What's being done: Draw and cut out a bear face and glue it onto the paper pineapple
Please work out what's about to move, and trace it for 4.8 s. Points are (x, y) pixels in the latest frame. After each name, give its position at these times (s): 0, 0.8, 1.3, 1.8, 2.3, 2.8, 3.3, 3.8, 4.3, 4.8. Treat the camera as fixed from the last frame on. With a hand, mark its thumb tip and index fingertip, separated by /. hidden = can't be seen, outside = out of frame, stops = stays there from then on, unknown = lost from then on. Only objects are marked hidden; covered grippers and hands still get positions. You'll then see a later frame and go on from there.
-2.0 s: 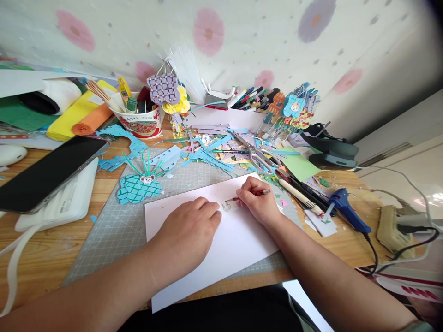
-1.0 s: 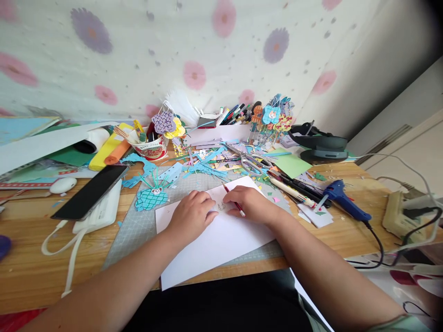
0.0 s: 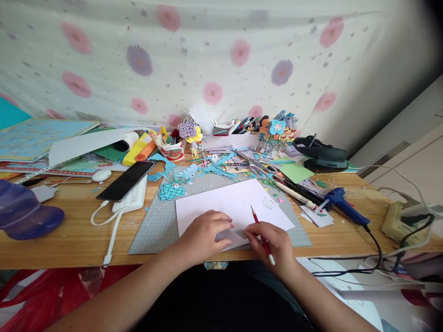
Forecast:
red pencil: (262, 236) (252, 194) (240, 193) (239, 185) (242, 189) (240, 190) (240, 190) (240, 192) (242, 191) (243, 188)
small white paper piece with bear sketch: (238, 236) (235, 196) (230, 201) stops
left hand: (229, 241)/(234, 233) (228, 188)/(226, 197) (225, 213)/(230, 201) (227, 230)/(232, 207) stops
right hand: (248, 233)/(244, 236) (237, 193)/(243, 196) (233, 198)/(234, 198) (232, 178)/(232, 188) (234, 187)/(243, 190) (234, 187)/(242, 191) (234, 188)/(241, 191) (233, 190)/(242, 193) (235, 188)/(244, 191) (237, 185)/(244, 190)

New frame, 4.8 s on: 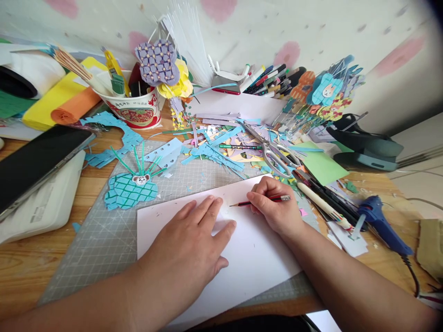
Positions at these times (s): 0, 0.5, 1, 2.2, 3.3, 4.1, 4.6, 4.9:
right hand: (247, 194)/(260, 204) (246, 194)/(258, 204) (248, 197)/(260, 207) (244, 202)/(258, 210) (247, 200)/(261, 208) (248, 198)/(261, 207) stops

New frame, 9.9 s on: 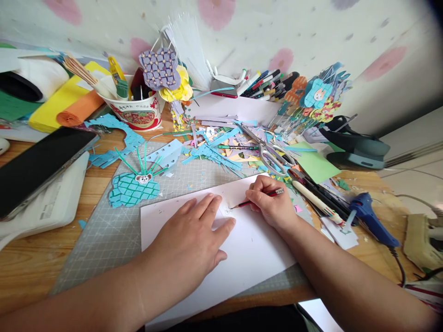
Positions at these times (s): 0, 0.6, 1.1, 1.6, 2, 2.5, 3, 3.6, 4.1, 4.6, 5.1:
red pencil: (256, 199) (256, 200) (255, 201) (255, 199) (256, 199) (255, 195) (251, 196) (251, 203) (248, 200) (254, 195) (266, 182)
left hand: (224, 252)/(230, 223) (224, 252)/(231, 222) (222, 251)/(231, 223) (222, 250)/(230, 222) (223, 251)/(230, 223) (222, 252)/(230, 223) (223, 251)/(229, 222) (224, 252)/(231, 223) (224, 253)/(230, 223) (223, 252)/(230, 222) (223, 234)/(226, 220)
right hand: (247, 192)/(259, 201) (247, 192)/(258, 201) (247, 193)/(258, 200) (246, 191)/(258, 199) (247, 191)/(259, 200) (245, 188)/(257, 198) (242, 188)/(253, 198) (240, 196)/(253, 204) (238, 193)/(250, 202) (245, 186)/(256, 196) (256, 175)/(259, 179)

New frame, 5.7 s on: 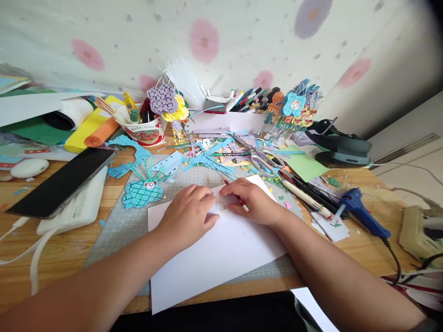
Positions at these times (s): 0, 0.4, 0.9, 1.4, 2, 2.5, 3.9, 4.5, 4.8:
red pencil: (235, 195) (235, 197) (237, 195) (245, 204) (244, 202) (247, 200) (248, 199) (241, 203) (253, 185)
left hand: (214, 213)/(216, 205) (214, 213)/(216, 203) (214, 211)/(217, 199) (203, 208)/(219, 210) (202, 210)/(217, 211) (202, 210)/(217, 211) (201, 212)/(216, 213) (202, 212)/(216, 214) (201, 211)/(215, 216)
right hand: (231, 206)/(222, 199) (230, 214)/(222, 204) (229, 212)/(222, 200) (235, 206)/(243, 205) (237, 203)/(244, 204) (238, 201)/(245, 203) (242, 197)/(249, 201) (231, 205)/(241, 208) (242, 183)/(246, 186)

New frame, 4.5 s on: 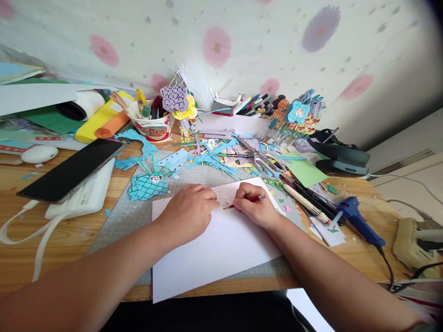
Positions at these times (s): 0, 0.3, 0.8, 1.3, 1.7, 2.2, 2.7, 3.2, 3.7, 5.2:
red pencil: (244, 202) (256, 185) (232, 191) (228, 185) (232, 184) (231, 187) (240, 181) (243, 178) (242, 176) (303, 219)
small white paper piece with bear sketch: (224, 201) (223, 202) (223, 200) (222, 196) (215, 192) (213, 193) (222, 202) (222, 197) (223, 191) (222, 174)
left hand: (205, 209)/(218, 211) (204, 208)/(217, 213) (210, 199)/(218, 196) (222, 206)/(222, 199) (211, 194)/(210, 186) (215, 195)/(214, 186) (213, 188)/(215, 182) (215, 188)/(210, 197) (208, 182)/(207, 189) (219, 220)/(227, 220)
right hand: (234, 203)/(243, 206) (245, 183)/(249, 186) (225, 215)/(220, 197) (222, 199)/(218, 194) (228, 195)/(223, 192) (227, 197)/(222, 194) (227, 190)/(231, 190) (230, 186)/(234, 186) (230, 186)/(234, 185) (288, 229)/(284, 220)

